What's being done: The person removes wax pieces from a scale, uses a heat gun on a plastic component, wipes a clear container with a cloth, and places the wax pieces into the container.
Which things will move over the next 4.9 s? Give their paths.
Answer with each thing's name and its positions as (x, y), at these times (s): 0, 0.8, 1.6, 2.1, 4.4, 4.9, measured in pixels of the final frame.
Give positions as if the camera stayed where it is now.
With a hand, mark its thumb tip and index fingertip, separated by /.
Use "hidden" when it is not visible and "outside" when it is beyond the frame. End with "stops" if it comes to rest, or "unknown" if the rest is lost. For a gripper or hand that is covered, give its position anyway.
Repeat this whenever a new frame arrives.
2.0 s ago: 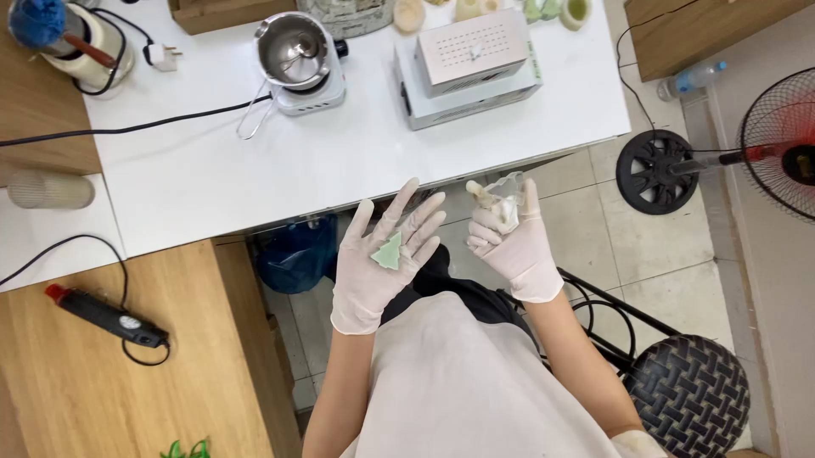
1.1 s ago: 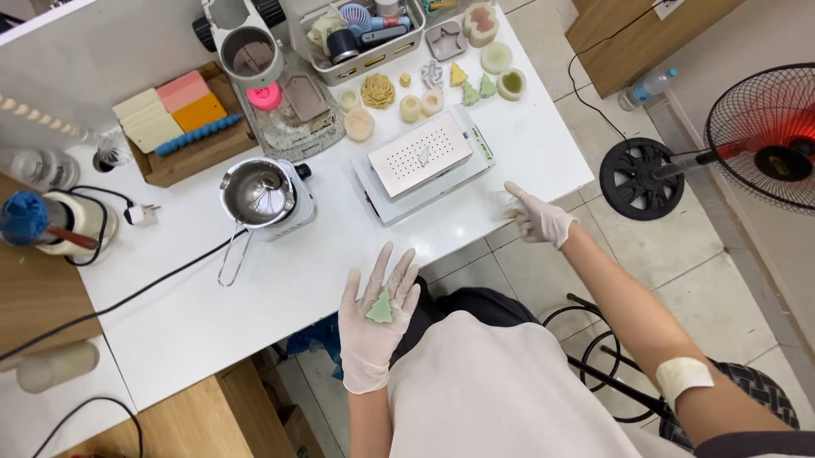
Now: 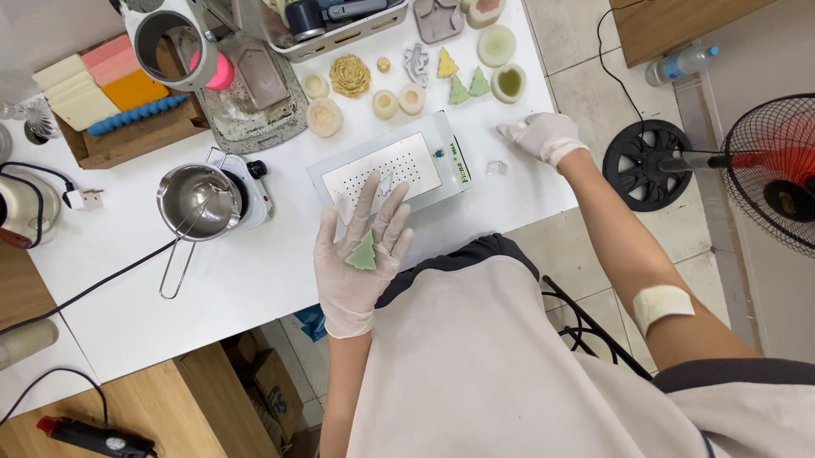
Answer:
green tree-shaped wax piece: (362, 253) (372, 238) (347, 221) (366, 213) (421, 163) (421, 163)
left hand: (326, 205)/(372, 178) (319, 202)/(361, 159) (261, 194)/(305, 133) (273, 181)/(331, 124) (204, 187)/(153, 184) unknown
right hand: (500, 129)/(524, 137) (542, 123)/(518, 133) (359, 264)/(350, 171) (354, 249)/(356, 185) (475, 188)/(473, 108) (505, 129)/(517, 68)

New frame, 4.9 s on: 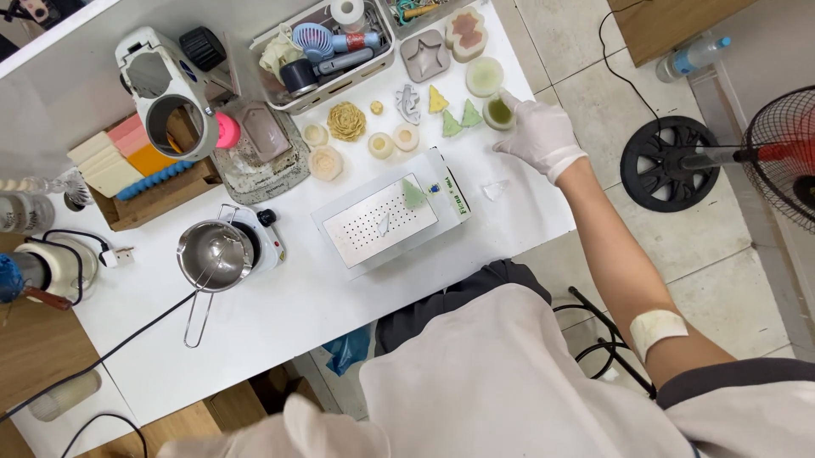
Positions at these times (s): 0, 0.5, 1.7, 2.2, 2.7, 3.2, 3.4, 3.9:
green tree-shaped wax piece: (471, 116) (471, 111) (377, 241) (360, 235) (349, 250) (360, 239) (364, 227) (380, 236)
clear plastic tree mold: hidden hidden (386, 236) (373, 228) (365, 242) (372, 232) (375, 220) (392, 229)
right hand: (495, 151)/(501, 91) (476, 122)/(472, 98) (380, 273)/(357, 213) (373, 271)/(337, 195) (358, 272)/(338, 207) (368, 258)/(358, 207) (372, 245)/(358, 189) (389, 260)/(367, 199)

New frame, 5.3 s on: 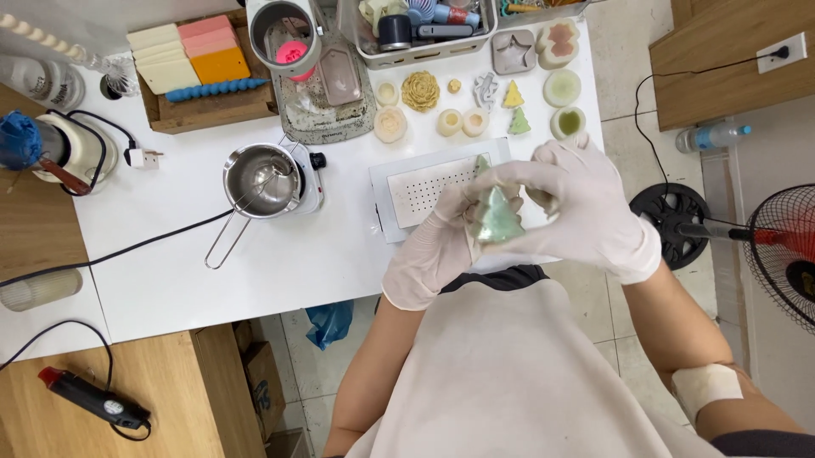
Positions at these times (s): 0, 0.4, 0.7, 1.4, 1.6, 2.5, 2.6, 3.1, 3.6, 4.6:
green tree-shaped wax piece: (497, 219) (492, 214) (487, 189) (467, 208) (458, 199) (465, 187) (462, 188) (469, 197) (466, 192) (450, 211)
clear plastic tree mold: (497, 219) (492, 214) (487, 189) (467, 208) (458, 199) (463, 186) (460, 187) (467, 196) (463, 190) (450, 211)
left hand: (449, 186)/(491, 175) (442, 169)/(495, 171) (426, 182)/(488, 167) (432, 180)/(473, 160) (418, 179)/(457, 155) (414, 177)/(453, 136) (417, 180)/(455, 144) (424, 177)/(459, 149) (419, 177)/(459, 152) (440, 193)/(444, 168)
right hand: (489, 253)/(484, 188) (487, 241)/(481, 181) (475, 219)/(487, 154) (461, 242)/(461, 171) (457, 232)/(473, 157) (458, 212)/(471, 163) (456, 212)/(467, 166) (463, 219)/(471, 174) (458, 214)/(470, 172) (528, 172)/(532, 133)

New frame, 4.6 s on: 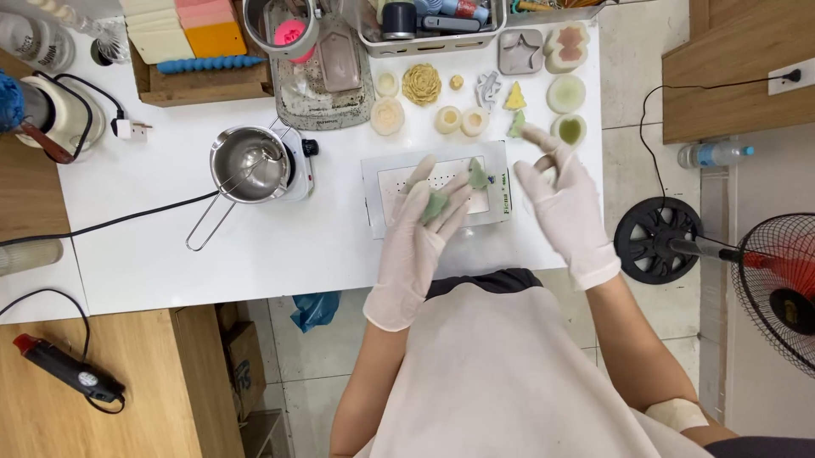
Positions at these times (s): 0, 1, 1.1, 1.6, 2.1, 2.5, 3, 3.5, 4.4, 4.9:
green tree-shaped wax piece: (434, 206) (411, 236) (414, 238) (311, 282) (165, 357) (116, 358) (131, 347) (89, 350) (4, 353) (41, 362)
clear plastic tree mold: (434, 206) (410, 234) (413, 235) (321, 275) (195, 342) (153, 341) (170, 330) (128, 332) (38, 330) (72, 295)
left hand: (424, 187)/(432, 161) (425, 238)/(406, 210) (422, 239)/(407, 215) (324, 295)/(297, 257) (160, 378)/(113, 346) (119, 369)/(44, 361) (161, 383)/(100, 325) (103, 365)/(95, 322) outside (3, 373)/(15, 329)
right hand: (517, 172)/(526, 132) (459, 216)/(432, 194) (446, 232)/(421, 211) (333, 293)/(324, 274) (205, 355)/(192, 327) (165, 342)/(119, 329) (155, 315)/(97, 302) (114, 368)/(38, 344) (41, 362)/outside (26, 312)/(38, 284)

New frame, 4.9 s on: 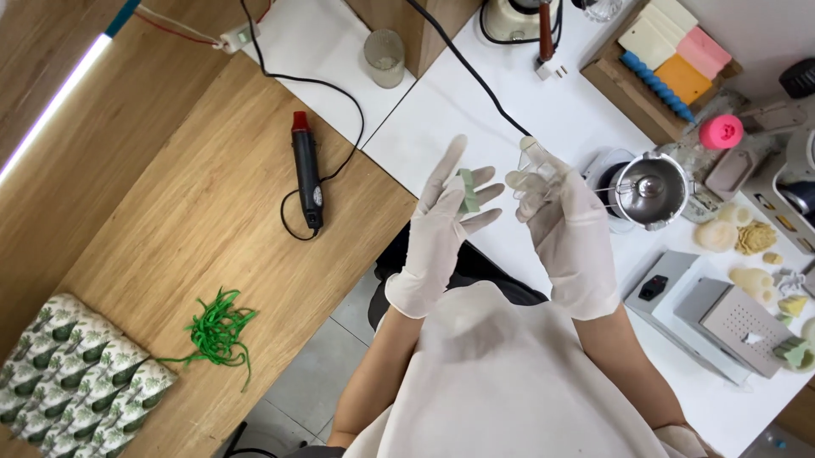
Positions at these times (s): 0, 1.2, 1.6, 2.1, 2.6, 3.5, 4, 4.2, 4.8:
green tree-shaped wax piece: (467, 192) (580, 250) (573, 261) (623, 369) (701, 421) outside outside (793, 358) (783, 349)
clear plastic tree mold: (535, 170) (552, 248) (595, 255) (596, 265) stops
left hand: (455, 177)/(464, 145) (570, 228)/(610, 221) (563, 245)/(595, 243) (648, 389)/(621, 318) (700, 402)/(690, 390) outside/(809, 419) (728, 346)/(742, 326) (727, 337)/(728, 324) (718, 325)/(722, 299)
right hand: (565, 172)/(542, 144) (565, 240)/(548, 251) (600, 254)/(603, 251) (596, 389)/(633, 334) (667, 423)/(748, 399) outside (770, 368)/outside (753, 354)/outside (746, 351)/(808, 317)

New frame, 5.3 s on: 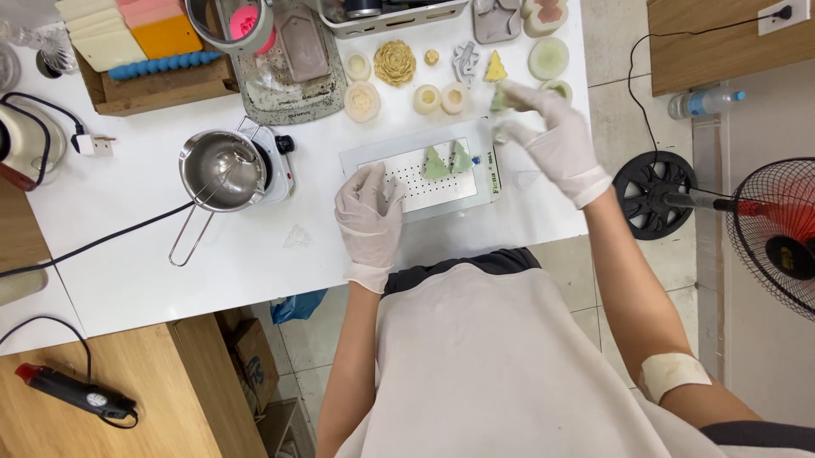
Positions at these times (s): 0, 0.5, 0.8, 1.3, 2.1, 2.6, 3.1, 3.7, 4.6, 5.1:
green tree-shaped wax piece: (500, 98) (500, 98) (513, 100) (510, 104) (514, 110) (506, 117) (473, 232) (242, 403) (301, 319) (372, 258)
clear plastic tree mold: (297, 237) (297, 237) (297, 237) (297, 237) (297, 237) (297, 237) (297, 237) (282, 251) (409, 290) (525, 186)
left hand: (402, 191)/(380, 168) (449, 193)/(440, 155) (434, 205)/(416, 167) (447, 190)/(434, 151) (445, 197)/(435, 157) (455, 177)/(428, 139) (459, 188)/(476, 162) (207, 412)/(210, 372) (265, 312)/(273, 274) (338, 243)/(336, 209)
right hand: (504, 128)/(504, 85) (505, 116)/(518, 85) (502, 116)/(515, 92) (494, 118)/(509, 101) (516, 110)/(520, 102) (506, 127)/(513, 115) (480, 217)/(483, 207) (307, 264)/(267, 247) (414, 301)/(417, 296) (543, 210)/(540, 168)

